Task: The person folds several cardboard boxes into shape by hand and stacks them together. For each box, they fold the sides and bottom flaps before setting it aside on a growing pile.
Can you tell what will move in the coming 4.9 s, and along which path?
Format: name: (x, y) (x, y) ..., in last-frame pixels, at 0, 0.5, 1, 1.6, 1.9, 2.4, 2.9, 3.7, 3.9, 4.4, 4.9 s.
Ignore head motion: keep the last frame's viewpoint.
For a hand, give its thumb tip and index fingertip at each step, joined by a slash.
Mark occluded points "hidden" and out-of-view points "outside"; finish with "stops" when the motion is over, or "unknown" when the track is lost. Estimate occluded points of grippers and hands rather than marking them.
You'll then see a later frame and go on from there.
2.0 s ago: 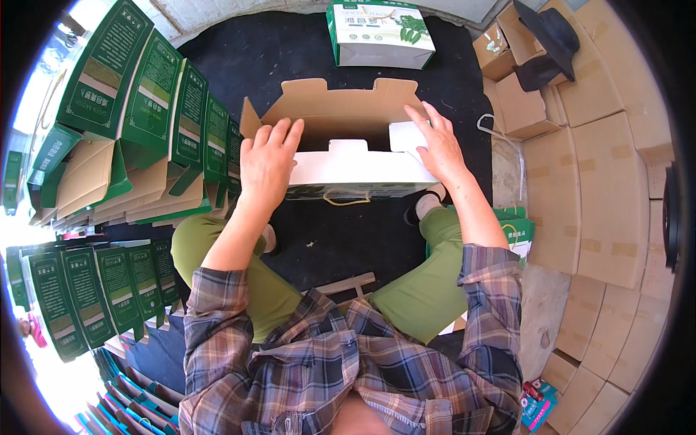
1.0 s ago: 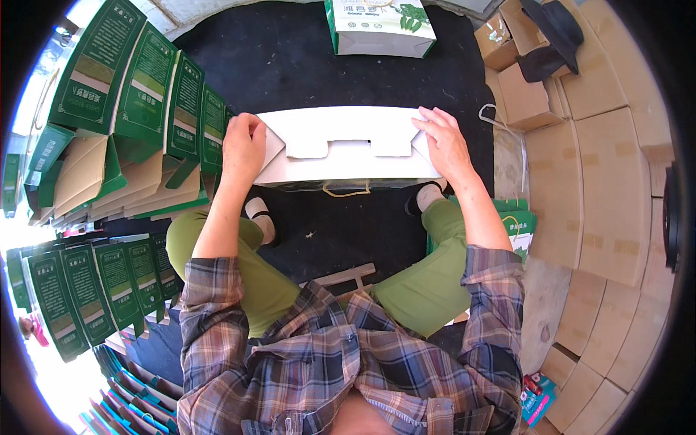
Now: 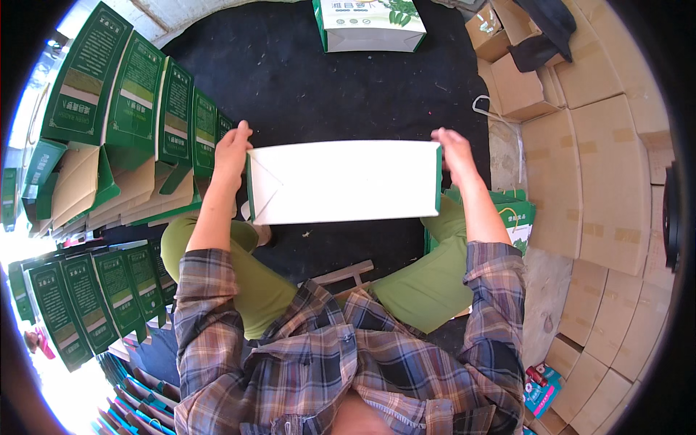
green and white radish gift box: (344, 181) (355, 149) (342, 139) (339, 146) (342, 148) (340, 151) (340, 149) (341, 149) (342, 150) (341, 151) (353, 149)
left hand: (249, 122)/(252, 131) (263, 154)/(250, 139) (249, 155)/(258, 155) (274, 148)/(255, 126) (274, 164)/(259, 119) (283, 178)/(271, 125) (288, 166)/(274, 133) (292, 180)/(296, 142) (291, 184)/(297, 144) (305, 183)/(312, 142) (335, 175)/(327, 139)
right hand: (439, 127)/(431, 132) (453, 125)/(439, 133) (425, 154)/(420, 151) (435, 129)/(425, 144) (421, 167)/(428, 139) (404, 165)/(417, 133) (413, 127)/(411, 130) (403, 178)/(397, 140) (403, 177)/(396, 142) (403, 180)/(394, 144) (429, 153)/(431, 128)

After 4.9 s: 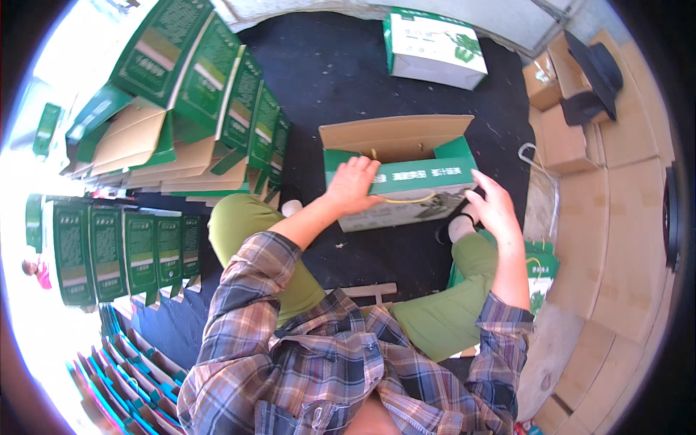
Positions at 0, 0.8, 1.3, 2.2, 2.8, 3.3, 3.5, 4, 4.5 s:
green and white radish gift box: (400, 174) (340, 108) (140, 267) (240, 262) (226, 261) (220, 255) (214, 259) (199, 251) (199, 251)
green and white radish gift box: (537, 274) (537, 274) (537, 274) (537, 274) (537, 274) (537, 274) (537, 274) (516, 307) (532, 307)
left hand: (379, 195)/(377, 160) (244, 188)/(217, 150) (162, 354)/(159, 331) (230, 303)/(239, 296) (226, 293)/(235, 287) (223, 285)/(227, 289) (213, 278)/(207, 279) (274, 169)/(283, 149) (352, 191)/(366, 182)
right hand: (470, 191)/(475, 167) (529, 151)/(530, 140) (497, 146)/(497, 134) (511, 163)/(510, 154) (539, 205)/(540, 198) (500, 277)/(499, 276) (472, 295)/(471, 294) (441, 305)/(433, 302) (465, 325)/(460, 318)

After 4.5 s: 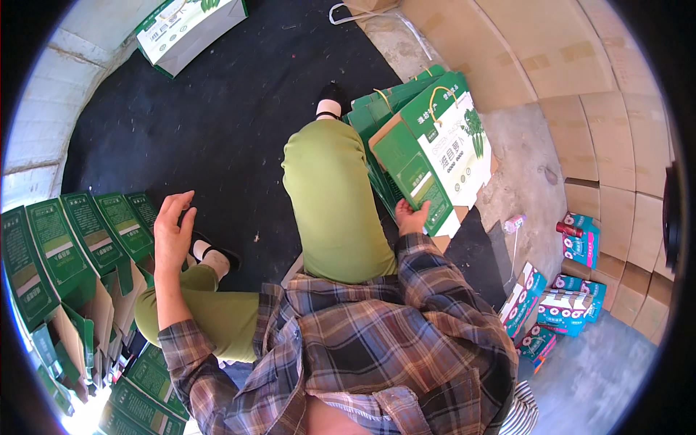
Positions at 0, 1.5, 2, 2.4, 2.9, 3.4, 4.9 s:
green and white radish gift box: (437, 154) (145, 131) (131, 172) (127, 198) (102, 224) (125, 188) (113, 227)
left hand: (192, 208)/(192, 191) (72, 234)/(78, 217) (107, 214)/(105, 201) (139, 206)/(135, 195) (161, 218)/(153, 206) (110, 222)/(114, 210) (160, 219)/(157, 200)
right hand: (428, 197)/(417, 195) (297, 31)/(284, 20) (309, 15)/(318, 10) (285, 41)/(315, 22) (293, 55)/(321, 14) (288, 79)/(268, 41) (312, 89)/(290, 55)

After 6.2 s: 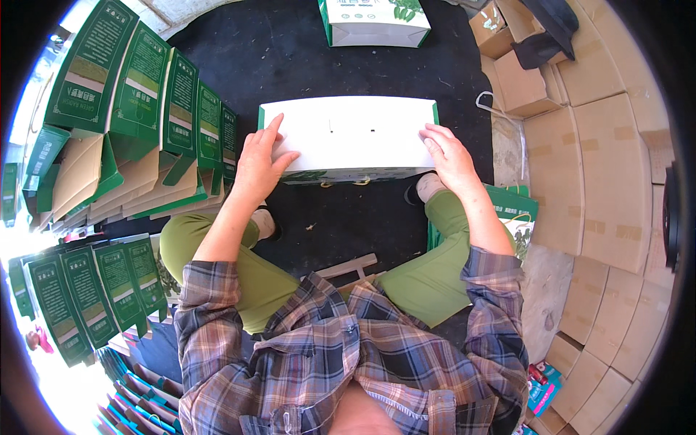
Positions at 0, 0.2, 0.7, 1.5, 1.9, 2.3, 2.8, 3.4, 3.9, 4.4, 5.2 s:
green and white radish gift box: (348, 138) (346, 137) (347, 138) (345, 162) (349, 175) (348, 130) (345, 156) (349, 145) (354, 143) (345, 145) (349, 146)
left hand: (297, 158)/(285, 116) (296, 157)/(299, 128) (306, 170)/(308, 143) (256, 129)/(236, 115) (256, 130)/(274, 138) (247, 130)/(262, 133) (259, 149)/(267, 155) (272, 150)/(271, 135) (289, 161)/(287, 137) (287, 156)/(292, 137) (306, 180)/(312, 138)
right hand: (423, 143)/(421, 128) (407, 158)/(408, 127) (409, 168)/(404, 144) (442, 130)/(436, 133) (435, 139)/(422, 155) (450, 125)/(438, 133) (423, 153)/(414, 150) (426, 142)/(422, 134) (427, 134)/(420, 132) (405, 176)/(406, 142) (405, 179)/(404, 140)

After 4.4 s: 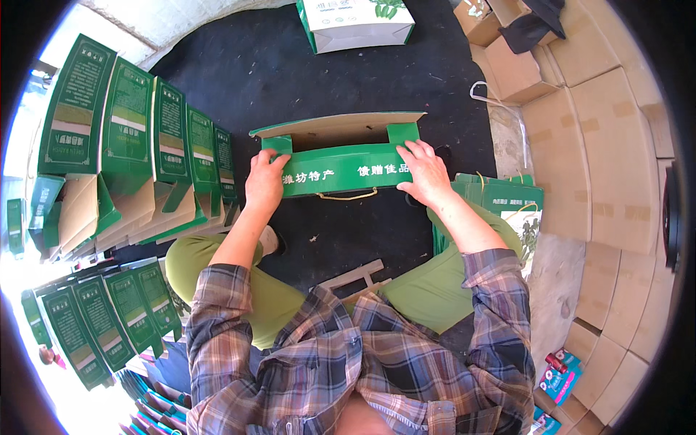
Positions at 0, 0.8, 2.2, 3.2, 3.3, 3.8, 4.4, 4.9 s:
green and white radish gift box: (339, 156) (344, 155) (224, 178) (208, 305) (213, 300) (201, 292) (192, 294) (161, 308)
green and white radish gift box: (513, 215) (513, 215) (513, 215) (513, 215) (513, 215) (513, 215) (513, 215) (496, 240)
left hand: (283, 172)/(286, 152) (305, 194)/(306, 151) (164, 243)/(151, 194) (212, 340)/(219, 327) (215, 333)/(223, 322) (200, 327)/(209, 317) (195, 329)/(204, 328) (152, 270)/(142, 255)
right hand: (404, 181)/(402, 146) (404, 184)/(399, 144) (476, 90)/(471, 83) (442, 113)/(441, 101) (441, 117)/(440, 105) (439, 123)/(439, 109) (489, 119)/(485, 107) (466, 247)/(462, 246)

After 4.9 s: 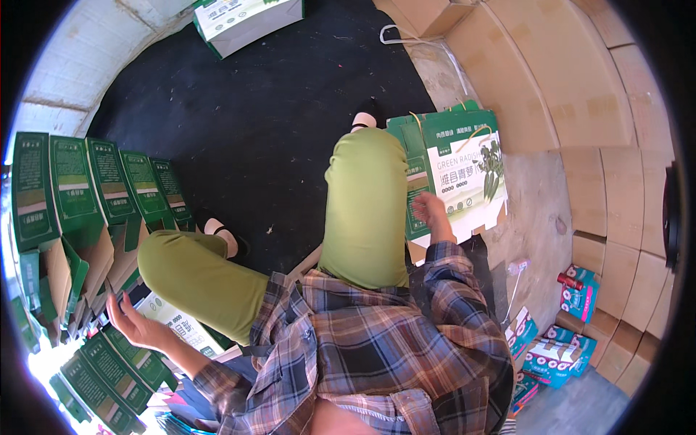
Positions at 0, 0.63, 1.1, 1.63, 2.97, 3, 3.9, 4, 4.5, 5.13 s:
green and white radish gift box: (451, 174) (447, 177) (465, 179) (488, 154) (174, 109) (172, 111) (199, 130) (199, 128) (211, 140) (212, 136)
left hand: (121, 301)/(111, 291) (219, 185)/(221, 168) (220, 187)/(221, 168) (212, 180)/(209, 161) (98, 177)/(107, 161) (101, 174)/(110, 158) (133, 183)/(131, 167) (132, 183)/(130, 167) (168, 177)/(171, 164) (180, 196)/(182, 174)
right hand: (422, 190)/(418, 191) (415, 206)/(402, 206) (455, 205)/(445, 205) (511, 164)/(499, 165) (359, 20)/(357, 10) (362, 18)/(361, 8) (361, 38)/(358, 42) (362, 36)/(358, 41) (349, 41)/(361, 45) (317, 72)/(360, 29)

